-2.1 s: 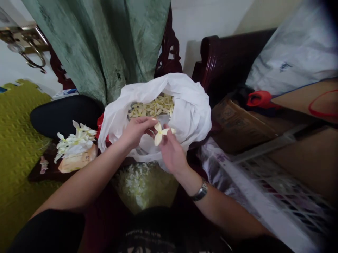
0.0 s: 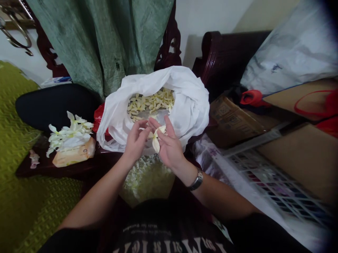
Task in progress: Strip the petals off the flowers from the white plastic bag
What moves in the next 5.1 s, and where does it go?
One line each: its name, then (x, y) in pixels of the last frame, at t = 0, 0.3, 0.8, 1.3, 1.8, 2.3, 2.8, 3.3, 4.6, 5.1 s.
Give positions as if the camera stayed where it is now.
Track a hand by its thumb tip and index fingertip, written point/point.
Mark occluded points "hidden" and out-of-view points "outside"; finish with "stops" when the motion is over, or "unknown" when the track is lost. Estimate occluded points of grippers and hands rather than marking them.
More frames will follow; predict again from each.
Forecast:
pale yellow flower: (156, 137) (156, 140) (149, 145) (148, 149) (147, 148) (145, 151) (141, 162) (142, 168) (143, 165) (141, 159)
left hand: (148, 128)/(148, 123) (155, 141)/(153, 138) (152, 142)/(151, 136) (153, 146)/(153, 145) (150, 145)/(144, 145) (146, 146)/(144, 148) (142, 158)/(144, 159) (150, 164)/(142, 166) (148, 162)/(145, 161) (141, 158)/(144, 157)
right hand: (158, 129)/(166, 115) (157, 133)/(164, 115) (152, 144)/(149, 142) (152, 148)/(155, 143) (152, 146)/(150, 145) (153, 147)/(152, 146) (154, 167)/(157, 141) (147, 169)/(145, 169) (150, 164)/(149, 152) (165, 151)/(164, 147)

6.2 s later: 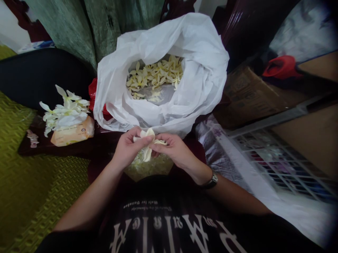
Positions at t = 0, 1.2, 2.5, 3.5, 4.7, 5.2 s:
pale yellow flower: (148, 142) (148, 142) (140, 143) (146, 139) stops
left hand: (151, 138)/(144, 142) (154, 136)/(141, 141) (144, 126)/(136, 138) (151, 134)/(144, 137) (154, 132)/(147, 134) (153, 133)/(143, 136)
right hand: (149, 146)/(150, 145) (150, 143)/(148, 141) (165, 129)/(166, 132) (151, 139)/(150, 139) stops

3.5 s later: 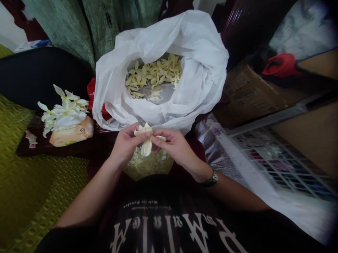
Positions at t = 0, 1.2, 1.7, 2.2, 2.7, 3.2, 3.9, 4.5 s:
pale yellow flower: (146, 138) (146, 138) (146, 139) (140, 137) (146, 143) (145, 146) (149, 142) (140, 138)
left hand: (151, 134)/(144, 137) (154, 132)/(146, 134) (152, 132)/(143, 136) (141, 126)/(136, 128) (156, 138)/(149, 139) (155, 138)/(152, 141) (149, 138)/(147, 137) (144, 132)/(139, 131)
right hand: (150, 139)/(150, 139) (150, 138)/(149, 138) (151, 138)/(150, 139) (171, 124)/(171, 126) (151, 134)/(152, 135) (152, 133)/(154, 132) (163, 123)/(163, 128) (160, 132)/(162, 117)

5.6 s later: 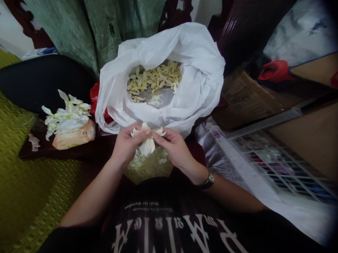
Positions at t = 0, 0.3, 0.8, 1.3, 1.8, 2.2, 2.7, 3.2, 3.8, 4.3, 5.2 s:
pale yellow flower: (147, 138) (149, 137) (144, 136) (150, 141) (152, 138) (150, 133) (154, 133) (141, 132) (146, 142) hidden hidden
left hand: (151, 132)/(144, 136) (152, 131)/(143, 134) (144, 130)/(137, 134) (149, 132)/(147, 136) (149, 132)/(147, 136) (144, 129)/(144, 130) (149, 131)/(146, 140) (139, 127)/(138, 133) (151, 144)/(141, 146) (152, 145)/(150, 146) (148, 100)/(145, 97)
right hand: (152, 135)/(153, 137) (155, 132)/(155, 133) (174, 124)/(172, 124) (153, 139)/(151, 133) (152, 134)/(153, 133) (156, 134)/(154, 134) (151, 139)/(153, 141) (161, 138)/(161, 141) (159, 146)/(161, 150) (156, 150)/(158, 153) (169, 154)/(161, 150)

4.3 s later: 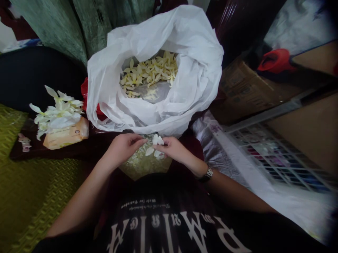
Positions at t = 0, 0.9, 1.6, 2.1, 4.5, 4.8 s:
left hand: (147, 142)/(146, 143) (143, 95)/(139, 92) (139, 96)/(133, 94) (138, 88)/(136, 88) (166, 98)/(164, 68) (146, 97)/(153, 86)
right hand: (152, 146)/(154, 149) (164, 151)/(157, 147) (179, 128)/(172, 126) (183, 122)/(177, 117) (165, 83)/(143, 77) (151, 97)/(151, 88)

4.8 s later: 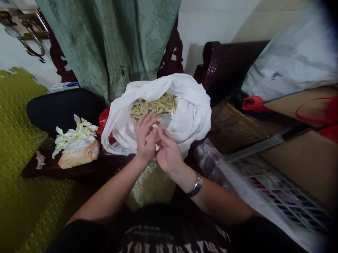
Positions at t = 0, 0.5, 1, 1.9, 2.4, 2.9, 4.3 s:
pale yellow flower: (157, 135) (145, 150) (154, 146) (169, 152) (168, 150) (157, 147) (154, 151)
left hand: (155, 129)/(160, 122) (141, 136)/(146, 124) (152, 147)/(154, 142) (120, 121)/(117, 121) (114, 122)/(111, 123) (155, 145)/(156, 143) (157, 145)/(152, 146)
right hand: (158, 130)/(158, 122) (144, 147)/(143, 147) (155, 147)/(154, 143) (169, 150)/(167, 149) (169, 147)/(166, 146) (158, 146)/(158, 144) (157, 149)/(157, 151)

